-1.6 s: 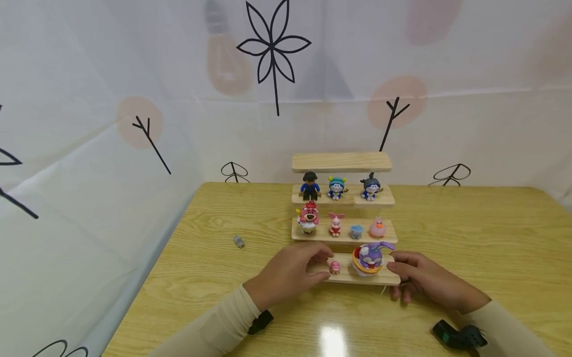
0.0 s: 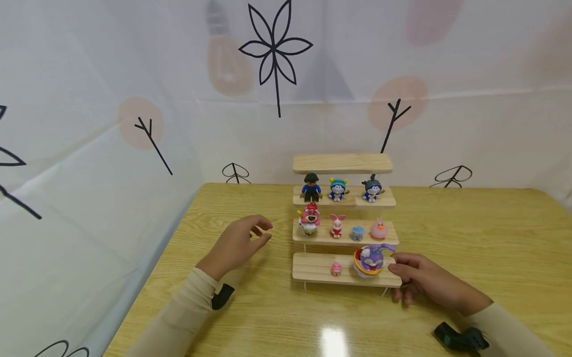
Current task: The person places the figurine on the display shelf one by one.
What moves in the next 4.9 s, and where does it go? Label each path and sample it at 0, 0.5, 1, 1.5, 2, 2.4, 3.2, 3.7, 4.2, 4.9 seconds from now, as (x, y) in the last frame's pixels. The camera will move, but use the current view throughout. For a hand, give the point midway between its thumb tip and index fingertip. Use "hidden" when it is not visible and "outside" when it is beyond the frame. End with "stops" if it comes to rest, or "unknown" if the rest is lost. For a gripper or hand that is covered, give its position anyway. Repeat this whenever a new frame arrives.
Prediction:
small gray figurine: (241, 243) (241, 243) (241, 243) (239, 242) (240, 242) (242, 243) (243, 242) (244, 240) (245, 238) (252, 231)
left hand: (279, 233) (258, 224) (247, 237) (249, 245) (250, 245) (251, 244) (252, 244) (253, 244) (255, 241) (265, 235)

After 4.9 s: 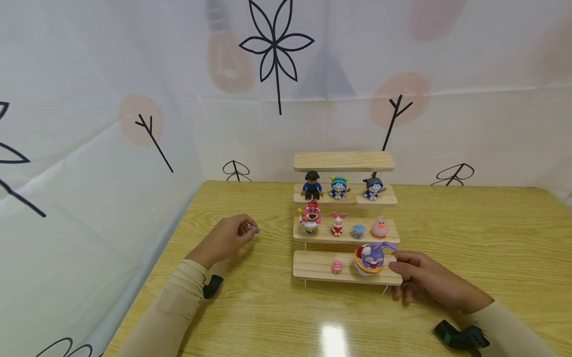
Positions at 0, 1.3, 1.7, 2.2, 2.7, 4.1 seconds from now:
small gray figurine: (253, 229) (275, 236) (288, 246) (303, 255) (311, 260) (313, 262)
left hand: (265, 233) (291, 241) (301, 250) (315, 260) (323, 265) (325, 264)

